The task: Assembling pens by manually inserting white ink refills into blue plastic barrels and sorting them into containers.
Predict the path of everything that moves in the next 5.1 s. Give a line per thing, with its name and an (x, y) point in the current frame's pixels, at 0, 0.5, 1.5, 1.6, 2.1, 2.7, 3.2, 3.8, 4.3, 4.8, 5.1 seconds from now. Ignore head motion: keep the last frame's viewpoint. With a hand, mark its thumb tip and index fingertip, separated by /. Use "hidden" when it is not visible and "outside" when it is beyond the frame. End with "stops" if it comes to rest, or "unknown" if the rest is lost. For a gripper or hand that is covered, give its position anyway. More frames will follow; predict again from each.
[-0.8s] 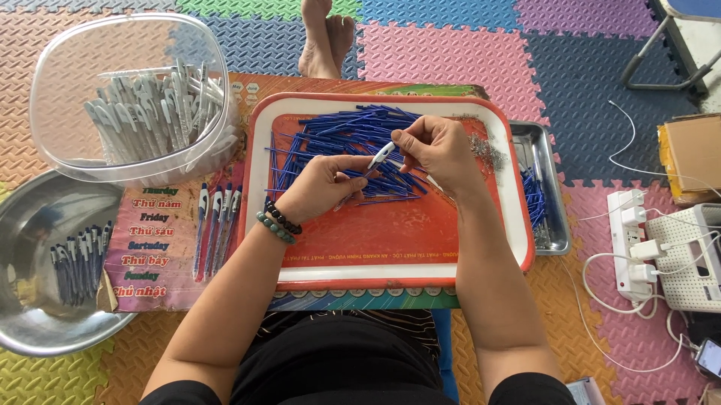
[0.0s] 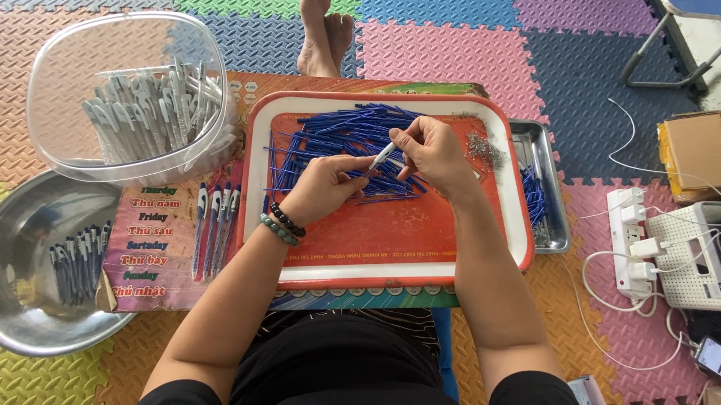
clear pen with white clip: (368, 171) (371, 175) (370, 178) (371, 176) (366, 174) (366, 171) (361, 160) (182, 216) (192, 230) stops
left hand: (360, 181)/(375, 157) (362, 187)/(377, 163) (363, 188)/(377, 164) (364, 187)/(379, 162) (361, 183)/(373, 158) (359, 179)/(369, 153) (353, 167)/(364, 138) (186, 229)/(183, 210) (174, 177)/(169, 169) (204, 103)/(199, 90) (231, 42)/(227, 25)
right hand: (393, 128)/(402, 143) (398, 129)/(400, 148) (396, 128)/(404, 158) (396, 127)/(403, 157) (396, 133)/(399, 131) (391, 130)/(390, 130) (453, 96)/(450, 97) (447, 147)/(447, 145) (449, 142)/(449, 140) (448, 125)/(443, 114) (426, 109)/(431, 100)

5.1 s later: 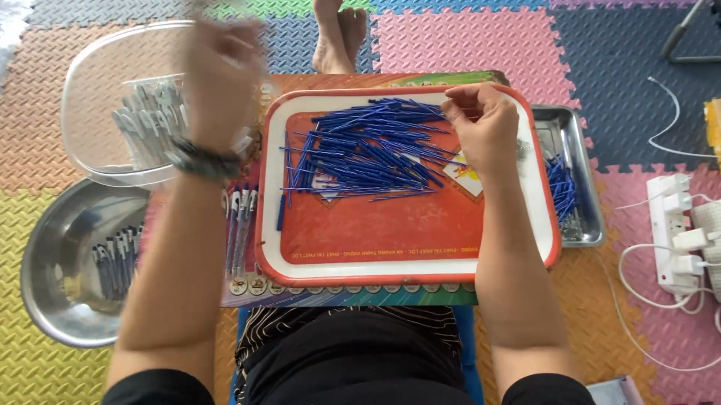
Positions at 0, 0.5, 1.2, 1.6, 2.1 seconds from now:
clear pen barrel with white clip: hidden (392, 168) (370, 160) (355, 153) (355, 159)
left hand: (247, 51)/(242, 35) (392, 177)/(398, 146) (371, 165)/(373, 136) (357, 153)/(354, 122) (355, 160)/(366, 139)
right hand: (442, 105)/(448, 96) (418, 120)/(425, 114) (395, 152)/(398, 154) (395, 204)/(400, 198) (419, 120)/(417, 120)

